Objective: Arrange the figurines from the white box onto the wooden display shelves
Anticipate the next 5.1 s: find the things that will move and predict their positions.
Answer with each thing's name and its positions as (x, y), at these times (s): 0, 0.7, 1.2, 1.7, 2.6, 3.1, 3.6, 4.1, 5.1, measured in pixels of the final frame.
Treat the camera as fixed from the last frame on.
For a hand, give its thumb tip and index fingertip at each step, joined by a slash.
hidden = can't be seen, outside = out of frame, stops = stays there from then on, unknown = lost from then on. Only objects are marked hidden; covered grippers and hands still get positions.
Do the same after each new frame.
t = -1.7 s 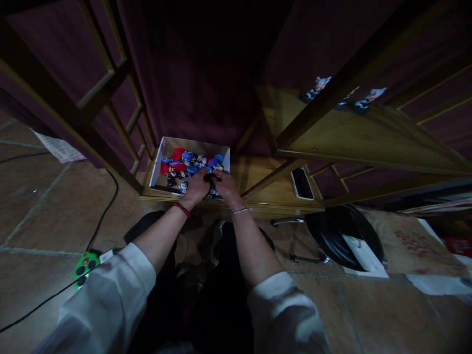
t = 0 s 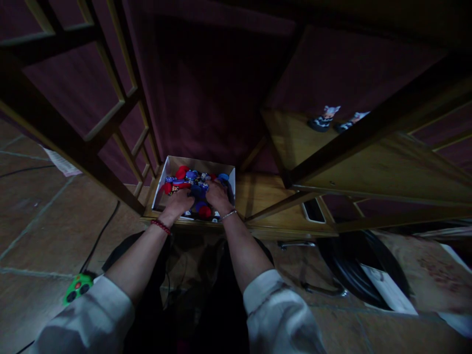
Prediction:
black round figurine base: (190, 193) (194, 191) (194, 192) (203, 197) (201, 194) (194, 193) (190, 195) (195, 199) (207, 195)
blue and white figurine with purple base: hidden hidden hidden hidden hidden hidden hidden (208, 182) (216, 198)
left hand: (191, 199)/(192, 193) (195, 196)/(196, 191) (194, 199)/(198, 193) (200, 200)/(201, 192) (199, 200)/(204, 194) (194, 200)/(199, 193) (190, 202)/(196, 192) (193, 201)/(197, 198) (202, 197)/(204, 194)
right hand: (210, 190)/(204, 184) (208, 186)/(203, 181) (206, 189)/(200, 183) (219, 193)/(213, 189) (209, 200)/(206, 196) (204, 189)/(198, 179) (203, 188)/(198, 179) (206, 184)/(205, 181) (215, 201)/(210, 192)

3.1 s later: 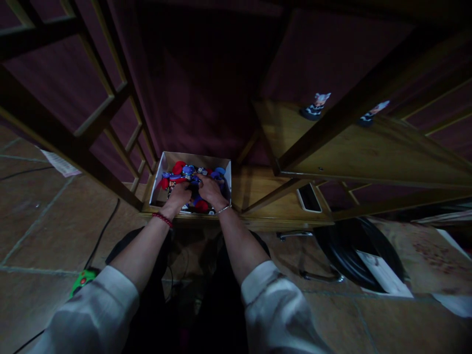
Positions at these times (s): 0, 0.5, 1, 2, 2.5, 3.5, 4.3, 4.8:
black round figurine base: (191, 188) (187, 190) (192, 194) (204, 189) (199, 186) (198, 187) stops
blue and white figurine with purple base: hidden hidden (204, 176) (212, 191) (209, 188) (210, 185) (207, 185) (205, 183)
left hand: (190, 194)/(196, 187) (187, 197)/(193, 187) (190, 195)/(194, 192) (198, 191)/(200, 188) (196, 187)/(197, 185) (196, 191)/(201, 184) stops
right hand: (200, 183)/(194, 174) (199, 182)/(195, 174) (202, 178)/(202, 175) (211, 194)/(206, 186) (208, 193)/(205, 185) (210, 188)/(205, 180) (206, 190)/(204, 181) (204, 188)/(202, 181)

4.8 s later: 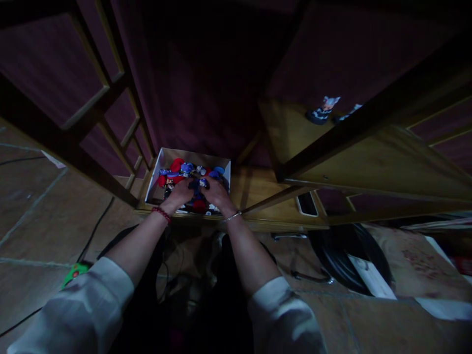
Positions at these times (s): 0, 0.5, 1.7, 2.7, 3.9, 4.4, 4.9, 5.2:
black round figurine base: (193, 184) (190, 189) (190, 202) stops
right hand: (202, 189)/(200, 180) (203, 190)/(200, 180) (208, 188)/(206, 179) (209, 190)/(206, 181) (210, 188)/(210, 179) (209, 188)/(207, 179) stops

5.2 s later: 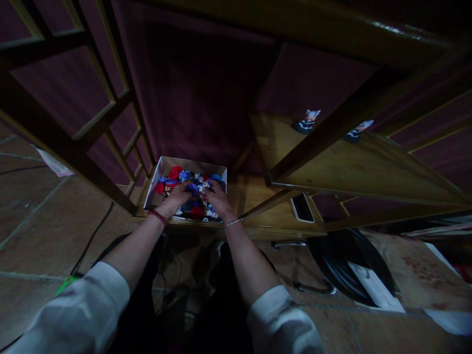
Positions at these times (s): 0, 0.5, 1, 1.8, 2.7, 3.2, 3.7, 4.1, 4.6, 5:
blue and white figurine with purple base: (204, 187) (200, 186) (200, 188) (201, 186) (202, 188) (197, 191) (198, 189) (197, 189) (195, 191) (193, 193)
left hand: (194, 196)/(198, 184) (197, 194)/(198, 187) (193, 192)/(196, 184) (195, 190)/(197, 183) (196, 190)/(198, 186) (193, 191)/(194, 190) (190, 186)/(194, 185) (189, 185)/(193, 186) (187, 186)/(190, 187) (185, 187)/(188, 189)

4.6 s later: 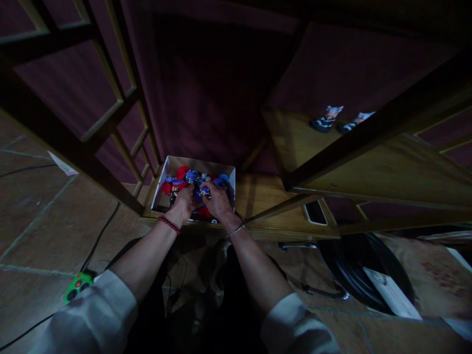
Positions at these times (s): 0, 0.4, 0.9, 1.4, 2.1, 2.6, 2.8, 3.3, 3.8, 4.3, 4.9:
right hand: (206, 196)/(199, 189) (203, 198)/(196, 191) (201, 201)/(192, 193) (202, 196)/(194, 189) (205, 192)/(202, 184) (206, 191)/(204, 181) (208, 190)/(205, 180) (206, 191)/(203, 181) (205, 192)/(204, 183) stops

